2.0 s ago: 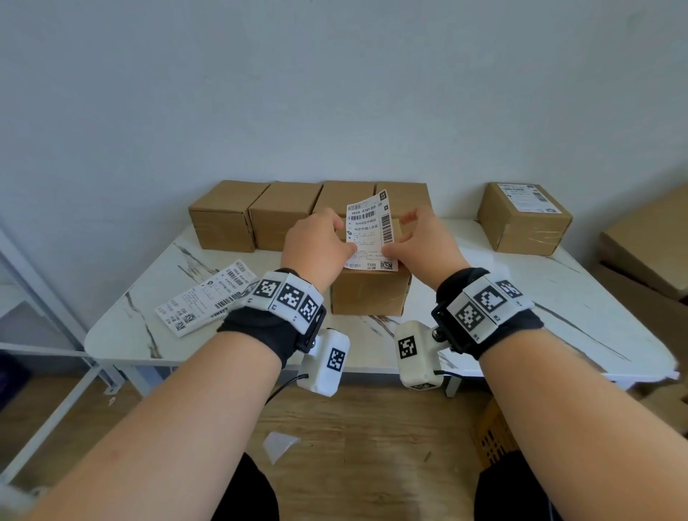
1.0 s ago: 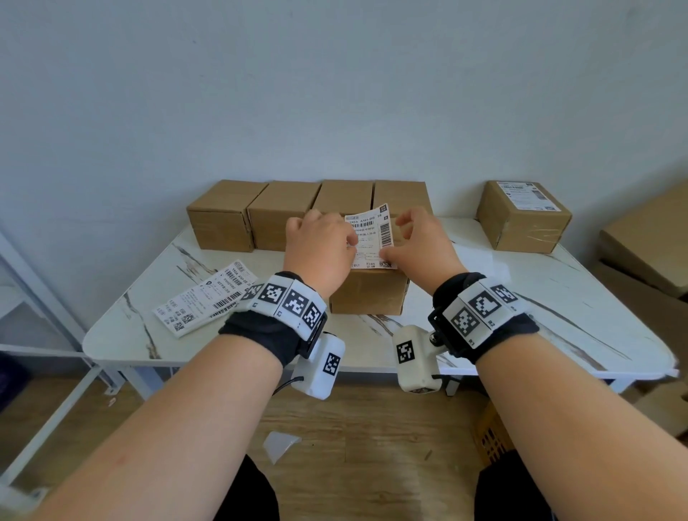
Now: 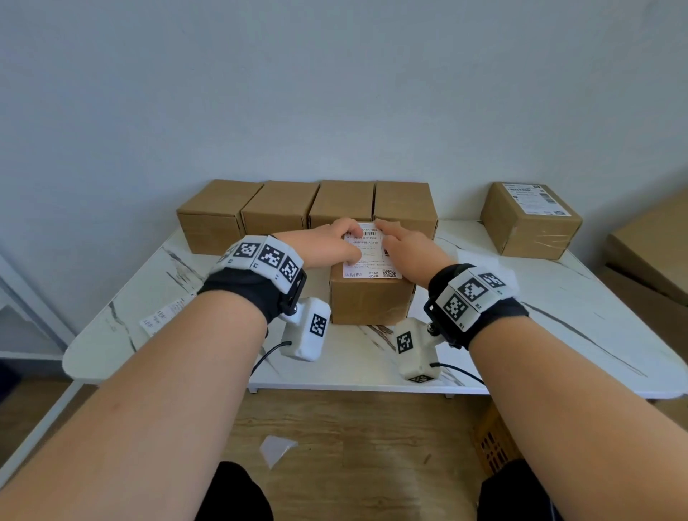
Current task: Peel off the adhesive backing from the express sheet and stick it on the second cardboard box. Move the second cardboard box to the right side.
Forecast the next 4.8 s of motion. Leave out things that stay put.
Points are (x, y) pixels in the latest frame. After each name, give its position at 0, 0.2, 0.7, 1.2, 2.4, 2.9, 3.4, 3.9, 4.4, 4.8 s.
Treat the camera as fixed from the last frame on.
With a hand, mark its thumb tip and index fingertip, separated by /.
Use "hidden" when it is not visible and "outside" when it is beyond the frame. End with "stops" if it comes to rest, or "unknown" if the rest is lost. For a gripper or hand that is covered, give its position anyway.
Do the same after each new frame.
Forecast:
small cardboard box: (371, 283) (371, 283) (371, 283) (371, 283) (390, 272) (488, 186) (491, 190) (480, 219) stops
printed shipping label: (370, 250) (370, 251) (373, 251) (371, 252) (393, 239) (500, 162) (497, 172) (484, 199) stops
left hand: (353, 262)/(359, 237) (359, 258)/(360, 230) (362, 248)/(355, 226) (360, 257)/(350, 234) (378, 241)/(373, 215) (476, 175)/(467, 169) (479, 183)/(469, 179) (461, 202)/(455, 206) (400, 195)/(393, 190) (388, 210)/(370, 218)
right hand: (385, 232)/(374, 215) (390, 233)/(385, 214) (392, 252)/(382, 237) (380, 264)/(383, 241) (424, 235)/(420, 253) (538, 171)/(525, 190) (529, 184)/(524, 185) (513, 207)/(506, 223) (477, 191)/(472, 181) (426, 209)/(432, 227)

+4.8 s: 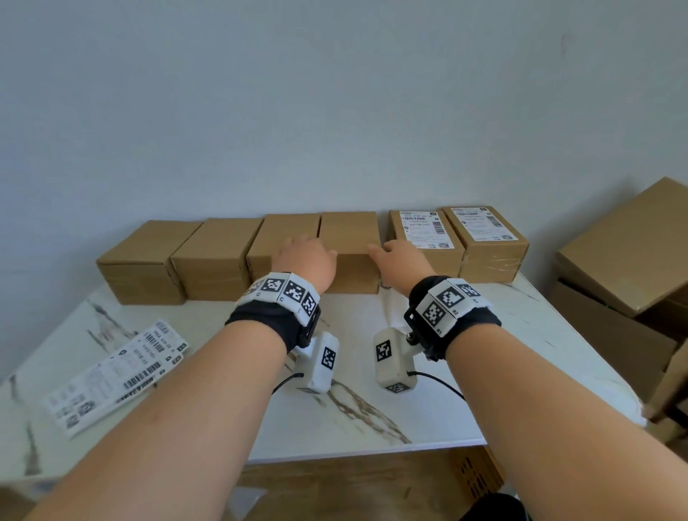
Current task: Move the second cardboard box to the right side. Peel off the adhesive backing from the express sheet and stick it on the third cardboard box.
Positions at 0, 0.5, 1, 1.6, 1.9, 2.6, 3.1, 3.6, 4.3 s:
small cardboard box: (350, 250) (350, 241) (347, 265) (323, 346) stops
printed shipping label: (116, 376) (116, 376) (116, 376) (116, 376) (116, 376) (161, 343) (155, 341) (167, 273) (282, 235)
left hand: (329, 247)/(314, 254) (325, 233)/(324, 251) (317, 233)/(314, 221) (294, 316)/(300, 305) (213, 304)/(228, 284) (144, 370)/(134, 362) (108, 352)/(109, 362) (122, 271)/(134, 284) (277, 285)/(268, 263)
right hand: (368, 244)/(376, 262) (382, 241)/(384, 257) (378, 232)/(384, 244) (352, 308)/(369, 307) (306, 282)/(315, 253) (207, 338)/(217, 309) (206, 335)/(210, 312) (207, 305)/(213, 284) (313, 268)/(311, 250)

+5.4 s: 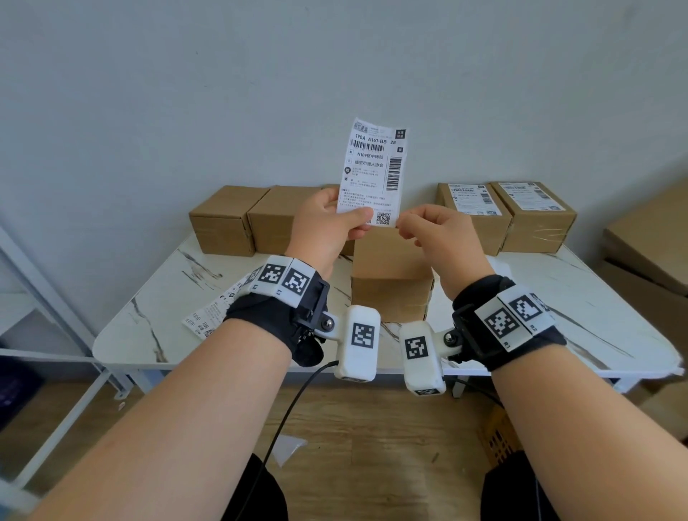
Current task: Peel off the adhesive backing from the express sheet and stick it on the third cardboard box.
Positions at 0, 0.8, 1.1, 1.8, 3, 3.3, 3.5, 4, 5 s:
printed shipping label: (373, 174) (401, 212) (411, 210) (406, 202) (466, 207) (456, 192) (464, 195) (485, 198) (447, 201)
white backing paper: hidden hidden hidden (427, 214) (497, 256) (500, 269) (497, 276) (506, 266) (506, 266)
left hand: (368, 211)/(357, 194) (385, 214)/(378, 200) (402, 225)/(402, 223) (376, 197)/(382, 199) (414, 180)/(413, 182) (408, 172)/(408, 177) (418, 177)/(421, 182) (423, 179)/(424, 181) (409, 196)/(403, 200)
right hand: (402, 221)/(398, 231) (407, 227)/(405, 235) (406, 226)/(409, 235) (435, 220)/(431, 226) (528, 277)/(526, 292) (530, 277)/(527, 292) (520, 284)/(521, 295) (521, 238)/(522, 249) (466, 196)/(464, 210)

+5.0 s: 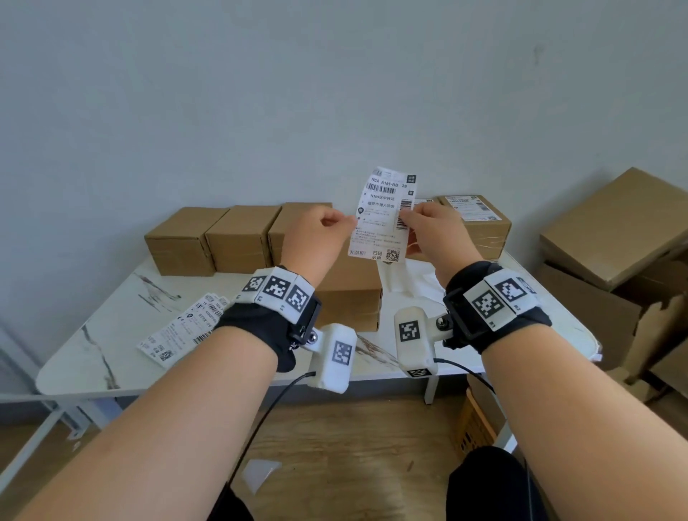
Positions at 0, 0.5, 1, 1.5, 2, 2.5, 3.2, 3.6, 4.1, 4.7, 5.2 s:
small cardboard box: (349, 288) (349, 288) (349, 288) (349, 288) (349, 288) (349, 288) (349, 288) (349, 288) (350, 290) (354, 276) (365, 219)
printed shipping label: (383, 216) (347, 235) (344, 251) (345, 254) (346, 255) (345, 259) (346, 264) (347, 264) (347, 261) (353, 249) (365, 200)
left hand: (352, 213)/(349, 216) (324, 234)/(323, 246) (330, 254)/(316, 267) (330, 258)/(320, 269) (332, 259)/(320, 271) (335, 261)/(322, 251) (333, 265)/(337, 247) (334, 256)/(339, 239) (326, 251)/(328, 244) (326, 244)/(321, 244) (345, 209)/(349, 198)
right hand: (405, 211)/(404, 223) (358, 249)/(372, 226) (362, 253)/(371, 229) (361, 259)/(367, 235) (359, 262)/(364, 237) (362, 260)/(350, 247) (355, 242)/(342, 238) (355, 245)/(350, 233) (357, 264)/(366, 246) (372, 253)/(387, 240) (385, 207)/(384, 206)

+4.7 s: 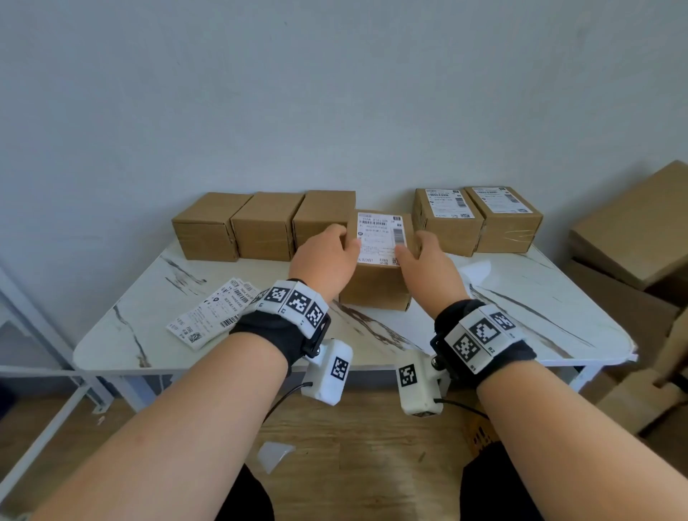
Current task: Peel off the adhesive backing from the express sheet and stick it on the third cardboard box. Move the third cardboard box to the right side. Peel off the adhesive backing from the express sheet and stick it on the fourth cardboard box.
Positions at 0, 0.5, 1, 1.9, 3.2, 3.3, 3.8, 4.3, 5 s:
small cardboard box: (378, 265) (393, 205) (393, 217) stops
small cardboard box: (324, 215) (324, 215) (324, 215) (331, 214) (348, 273) (360, 275) (364, 281) stops
printed shipping label: (380, 238) (393, 189) (391, 204) stops
printed shipping label: (212, 313) (212, 313) (212, 313) (212, 313) (212, 313) (212, 313) (221, 307) (230, 301) (223, 299)
left hand: (355, 232)/(349, 232) (374, 197)/(377, 186) (374, 210)/(370, 200) (321, 219)/(316, 202) (313, 248)/(318, 237) (322, 253)/(328, 239) (255, 246)/(263, 234) (226, 312)/(214, 305) (213, 288)/(210, 289)
right hand: (402, 242)/(415, 230) (415, 196)/(413, 195) (412, 207)/(424, 217) (380, 204)/(373, 195) (365, 249)/(374, 257) (375, 250)/(384, 256) (340, 227)/(343, 213) (264, 278)/(262, 260) (268, 298)/(271, 279)

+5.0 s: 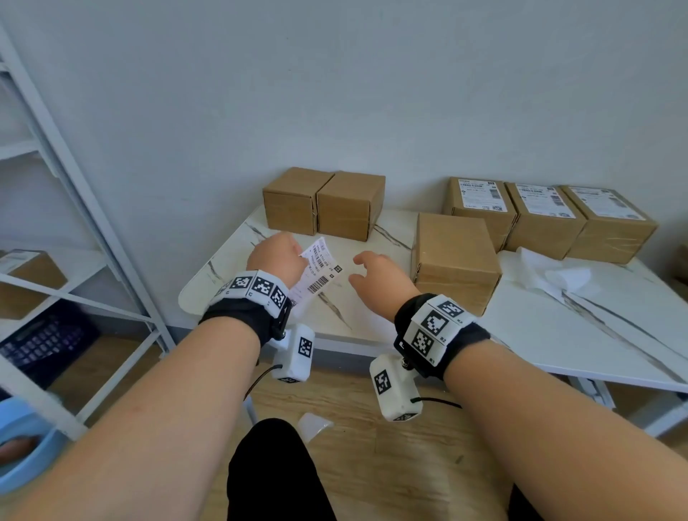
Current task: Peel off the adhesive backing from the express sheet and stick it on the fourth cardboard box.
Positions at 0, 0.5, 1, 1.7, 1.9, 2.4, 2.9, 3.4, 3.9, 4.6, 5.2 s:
printed shipping label: (313, 267) (377, 203) (447, 191) (461, 177) (461, 179) (462, 181) (484, 218) (495, 211) (481, 220) (489, 208) (508, 197)
white backing paper: hidden hidden hidden hidden hidden hidden hidden hidden (490, 226) (509, 215) (557, 242)
left hand: (302, 256)/(298, 257) (361, 188)/(363, 185) (444, 212)/(437, 197) (458, 197)/(446, 184) (457, 198)/(442, 184) (458, 201)/(438, 181) (481, 219)/(479, 210) (493, 226)/(490, 227) (462, 207)/(468, 210) (460, 194)/(463, 196) (465, 171)/(463, 174)
right hand: (356, 272)/(356, 255) (403, 206)/(410, 191) (472, 205)/(470, 206) (495, 228)/(484, 234) (494, 227)/(484, 234) (494, 226)/(486, 233) (498, 228)/(496, 241) (492, 226)/(488, 233) (504, 234)/(497, 241) (526, 217)/(520, 215) (595, 255)/(585, 254)

